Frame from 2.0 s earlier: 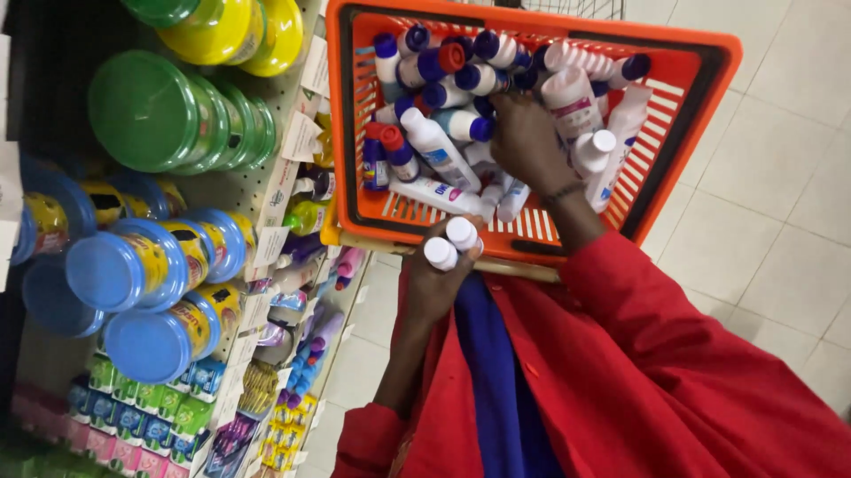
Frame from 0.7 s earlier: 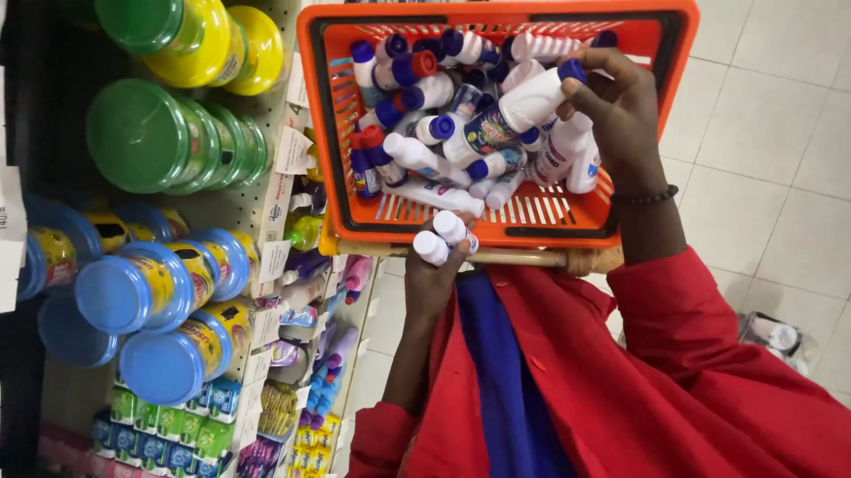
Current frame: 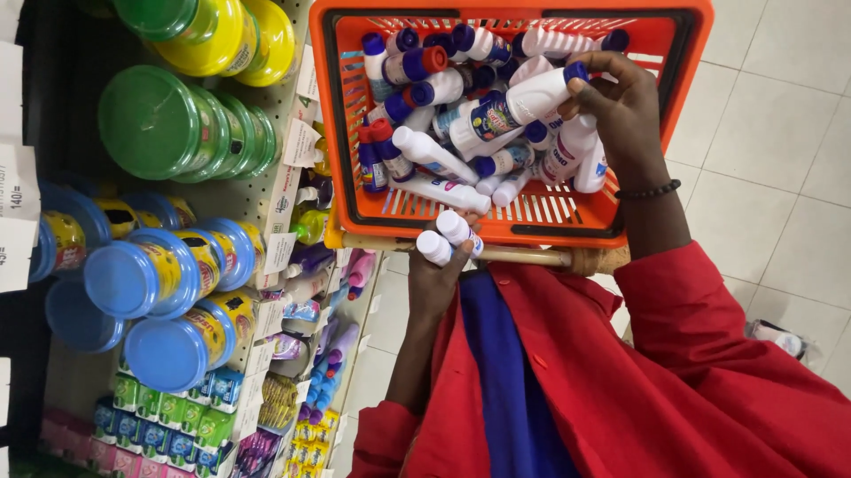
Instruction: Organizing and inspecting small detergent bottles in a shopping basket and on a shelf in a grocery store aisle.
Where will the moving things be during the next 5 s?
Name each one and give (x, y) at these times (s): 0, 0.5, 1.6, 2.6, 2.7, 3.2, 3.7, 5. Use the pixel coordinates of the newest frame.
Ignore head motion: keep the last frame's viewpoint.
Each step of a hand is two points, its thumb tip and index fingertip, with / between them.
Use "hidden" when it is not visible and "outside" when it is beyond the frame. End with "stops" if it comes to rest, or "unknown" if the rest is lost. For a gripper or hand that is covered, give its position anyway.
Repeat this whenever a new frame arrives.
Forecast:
pair of small white bottles: (445, 238) (445, 237) (413, 235) (436, 107) (439, 100) hidden hidden hidden
white bleach bottle with blue cap and floral label: (519, 106) (512, 103) (454, 112) stops
white bottle with white cap and blue label: (433, 155) (433, 155) (421, 156) (517, 173) (522, 173) (553, 172) (542, 162) (429, 127)
white bottle with white cap and pink label: (441, 191) (441, 191) (441, 191) (441, 191) (441, 191) (434, 208) (427, 222) (412, 183)
left hand: (473, 241)/(468, 217) (471, 239)/(466, 215) (436, 235)/(419, 214) (458, 121)/(436, 90) (458, 116)/(433, 73) (491, 229)/(503, 190) (433, 220)/(437, 213) (419, 194)/(394, 154)
right hand: (565, 84)/(570, 70) (567, 75)/(568, 57) (420, 172)/(419, 130) (544, 190)/(559, 158) (547, 194)/(566, 160) (568, 209)/(601, 175) (560, 203)/(578, 168) (417, 194)/(393, 144)

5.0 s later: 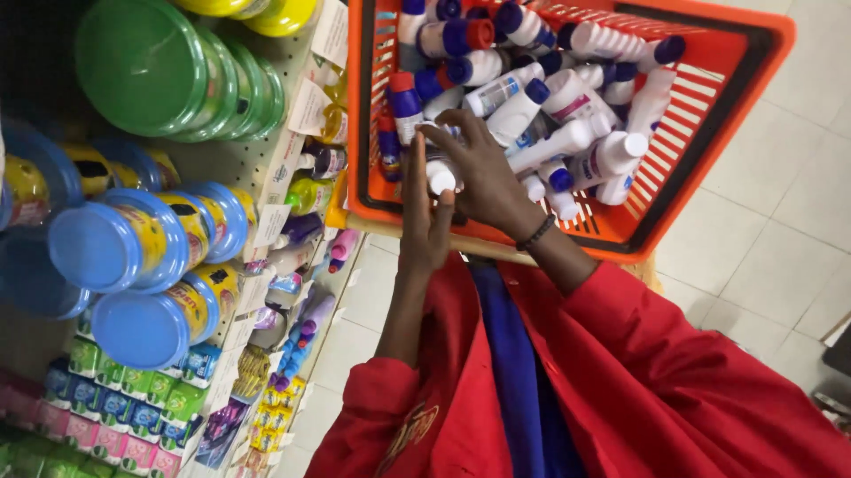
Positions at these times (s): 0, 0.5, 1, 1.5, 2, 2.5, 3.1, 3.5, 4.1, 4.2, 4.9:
white bottle with white cap and pink label: (440, 175) (475, 175) (553, 190) (564, 156) (541, 159) stops
pair of small purple bottles with red caps: (399, 119) (399, 119) (416, 146) (428, 147) (444, 165) (426, 213) (370, 239) (362, 256) (355, 279) (348, 288) (371, 253)
small white bottle with blue label: hidden hidden hidden hidden hidden (391, 153) (393, 151) hidden hidden hidden (451, 171)
left hand: (446, 189)/(423, 139) (428, 166)/(391, 134) (438, 165)/(401, 127) (449, 167)/(400, 115) (458, 173)/(434, 124) (437, 207)/(423, 180) (366, 224)/(360, 193) (347, 249)/(359, 201) (337, 274)/(350, 225) (336, 282)/(345, 238) (363, 245)/(364, 204)
right hand: (436, 184)/(421, 128) (469, 196)/(474, 162) (543, 209)/(550, 168) (564, 152)/(597, 111) (577, 158)/(625, 100) (446, 124)/(441, 100) (410, 166)/(382, 152) (405, 162)/(384, 150) (407, 157)/(399, 162) (408, 165)/(389, 159) (485, 192)/(486, 149)

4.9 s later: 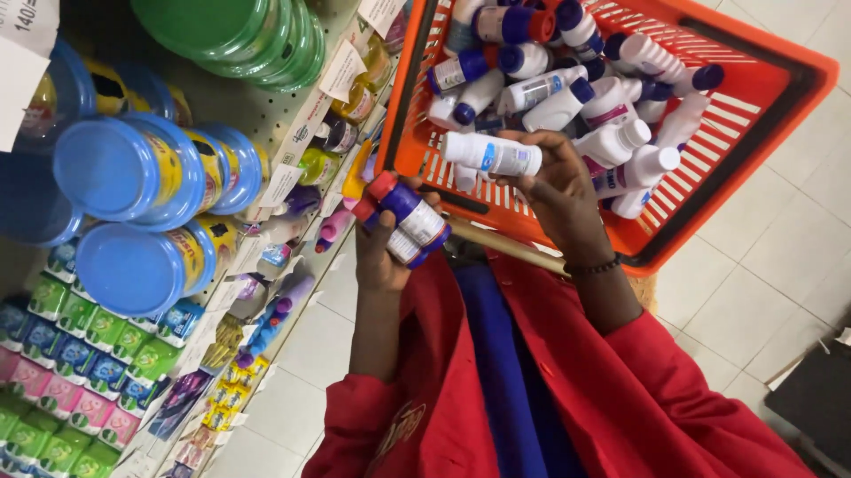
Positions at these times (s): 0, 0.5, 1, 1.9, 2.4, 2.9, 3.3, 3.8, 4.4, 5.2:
pair of small purple bottles with red caps: (404, 222) (409, 225) (459, 253) (389, 263) (397, 253) (389, 257) (370, 277) (365, 265) (386, 245) (408, 283)
small white bottle with blue label: (492, 154) (493, 129) (484, 210) (396, 222) (403, 209) (388, 214) (359, 237) (354, 223) (391, 199) (410, 237)
left hand: (390, 216)/(394, 176) (399, 218)/(401, 177) (462, 250)/(460, 210) (404, 274)/(407, 230) (403, 260)/(403, 223) (398, 265)/(399, 229) (378, 282)/(376, 248) (378, 269)/(374, 233) (385, 256)/(392, 209) (431, 292)/(425, 238)
right hand: (521, 181)/(527, 140) (523, 154)/(487, 179) (501, 244)/(499, 232) (523, 206)/(508, 177) (603, 124)/(597, 98) (423, 139)/(424, 140) (455, 135)/(459, 126) (470, 111)/(468, 106) (506, 172)/(479, 147) (466, 183)/(474, 191)

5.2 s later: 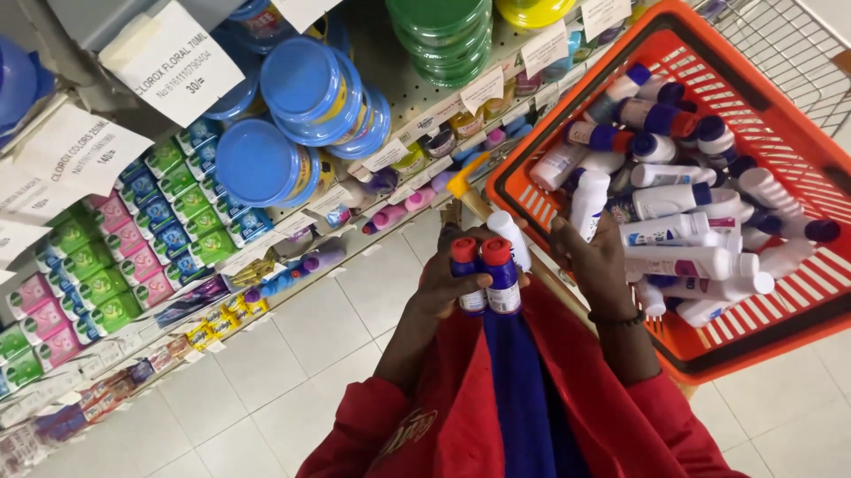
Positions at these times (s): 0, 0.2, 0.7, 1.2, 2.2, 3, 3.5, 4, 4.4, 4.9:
pair of small purple bottles with red caps: (485, 276) (489, 272) (475, 253) (494, 256) (543, 170) (539, 165) (542, 157) (670, 58) stops
small white bottle with blue label: (509, 238) (516, 234) (512, 217) (549, 230) (590, 176) (572, 182) (586, 193) (587, 193) (591, 195) (627, 159)
small white bottle with blue label: (588, 204) (586, 210) (591, 207) (578, 225) (585, 207) (583, 199) (589, 220) (588, 214) (597, 214) (631, 180)
left hand: (505, 291)/(515, 247) (511, 288)/(521, 245) (491, 247)/(504, 213) (503, 248)/(534, 222) (579, 187)/(572, 146) (560, 183)/(558, 136) (571, 206)/(589, 159) (571, 212)/(599, 173) (576, 213)/(604, 179) (604, 178)/(643, 142)
right hand: (557, 222)/(561, 232) (548, 226)/(567, 227) (579, 246)/(579, 192) (559, 248)/(557, 212) (563, 228)/(588, 193) (561, 218)/(596, 190) (565, 240)/(603, 202) (576, 236)/(604, 216) (579, 231)/(611, 210) (604, 203)/(643, 176)

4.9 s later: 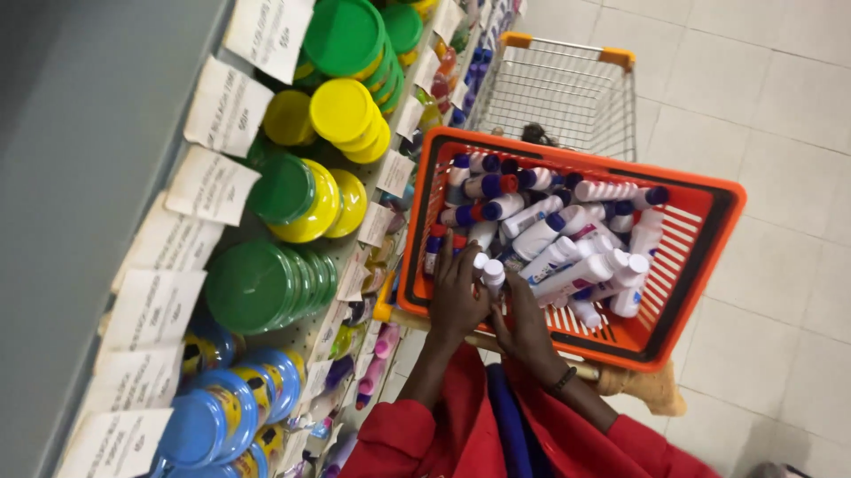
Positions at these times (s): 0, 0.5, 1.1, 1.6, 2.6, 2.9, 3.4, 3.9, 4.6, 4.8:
small white bottle with blue label: (480, 264) (493, 201) (507, 147) stops
small white bottle with blue label: (493, 279) (507, 208) (531, 138) (523, 146) (517, 157) (516, 156) (502, 163) stops
orange shopping basket: (566, 247) (566, 247) (566, 247) (566, 247) (566, 247) (566, 247) (566, 247) (566, 247) (583, 123) (592, 93)
wire shopping cart: (561, 100) (561, 100) (561, 100) (561, 100) (561, 100) (561, 100) (561, 100) (561, 100) (561, 100) outside
left hand: (477, 286)/(480, 248) (489, 224)/(492, 183) (498, 170)/(502, 129) (501, 175)/(507, 135) (499, 168)/(504, 136) (495, 151)/(500, 139) (467, 134)/(486, 130) (478, 139)/(480, 153) (472, 148)/(483, 147) (473, 159)/(472, 146)
right hand: (491, 304)/(499, 269) (505, 241)/(514, 207) (517, 185)/(525, 137) (514, 188)/(522, 143) (513, 191)/(518, 154) (515, 189)/(518, 150) (524, 184)/(523, 147) (569, 171)/(562, 137) (684, 196)/(686, 190) (683, 251)/(724, 216)

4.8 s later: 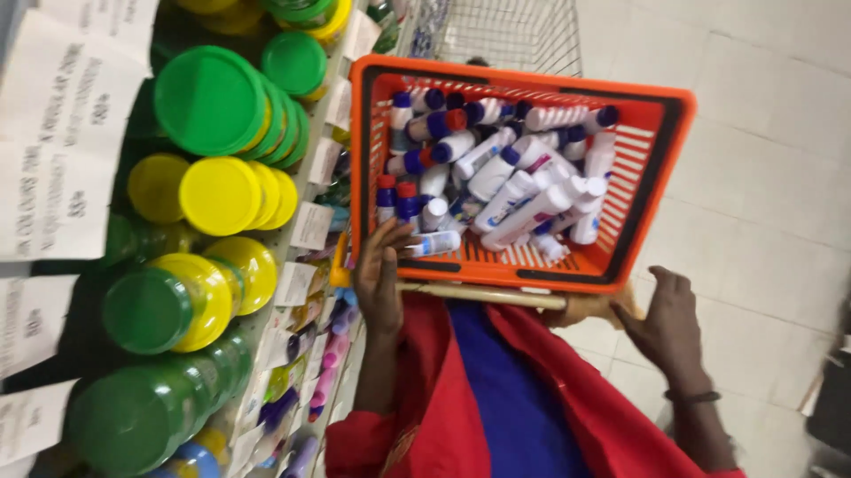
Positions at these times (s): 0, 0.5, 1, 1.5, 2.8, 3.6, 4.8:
white Omo bottle with white cap: (582, 199) (582, 199) (582, 199) (587, 201) (449, 290) (426, 266) (423, 254)
ribbed white bottle with blue cap: (553, 117) (553, 117) (553, 117) (553, 117) (554, 112) (506, 126) (463, 168)
wire shopping cart: (508, 33) (503, 31) (490, 26) stops
left hand: (390, 249)/(392, 221) (405, 259)/(425, 217) (434, 265)/(440, 238) (389, 285)/(393, 260) (471, 294)/(441, 237) (465, 267)/(431, 221) (412, 254)/(358, 223)
right hand: (614, 304)/(653, 268) (594, 322)/(599, 304) (596, 239)/(609, 220) (575, 214)/(590, 175) (499, 129)/(496, 103) (538, 126)/(525, 99) (488, 170)/(477, 147)

